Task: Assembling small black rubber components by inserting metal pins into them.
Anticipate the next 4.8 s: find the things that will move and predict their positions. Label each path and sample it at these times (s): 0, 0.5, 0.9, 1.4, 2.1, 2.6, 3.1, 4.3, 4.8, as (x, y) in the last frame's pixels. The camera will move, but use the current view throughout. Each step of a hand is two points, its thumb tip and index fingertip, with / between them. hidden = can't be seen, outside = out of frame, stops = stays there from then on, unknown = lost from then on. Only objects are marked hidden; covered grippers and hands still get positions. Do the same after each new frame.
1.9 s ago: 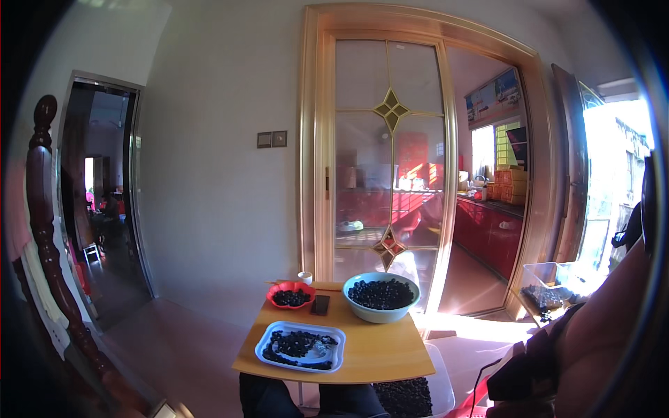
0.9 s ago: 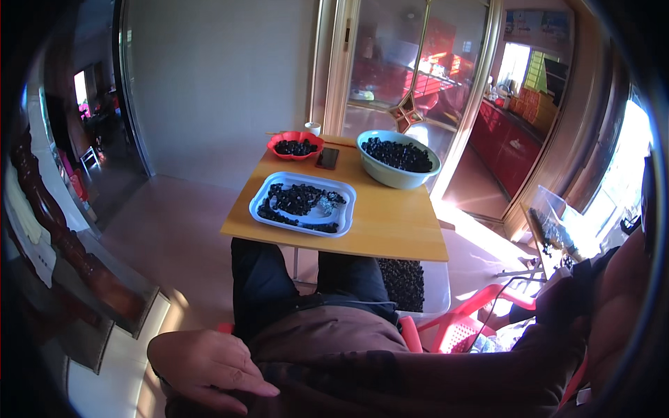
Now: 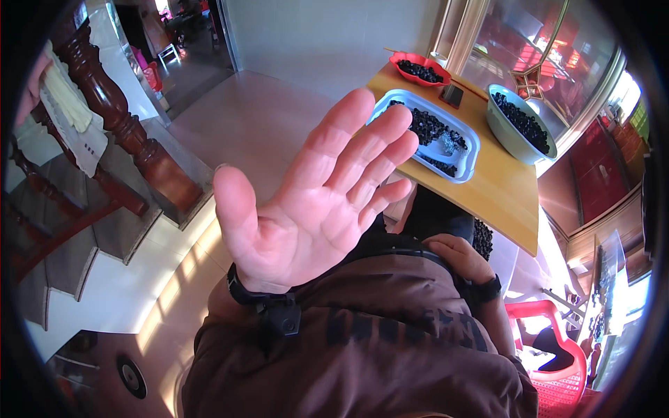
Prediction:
right hand: (433, 248)/(426, 244) (458, 227)/(448, 229) (459, 225)/(449, 226) (456, 227)/(445, 227) (451, 226)/(438, 226) (448, 225)/(437, 226) (457, 225)/(446, 227) unknown

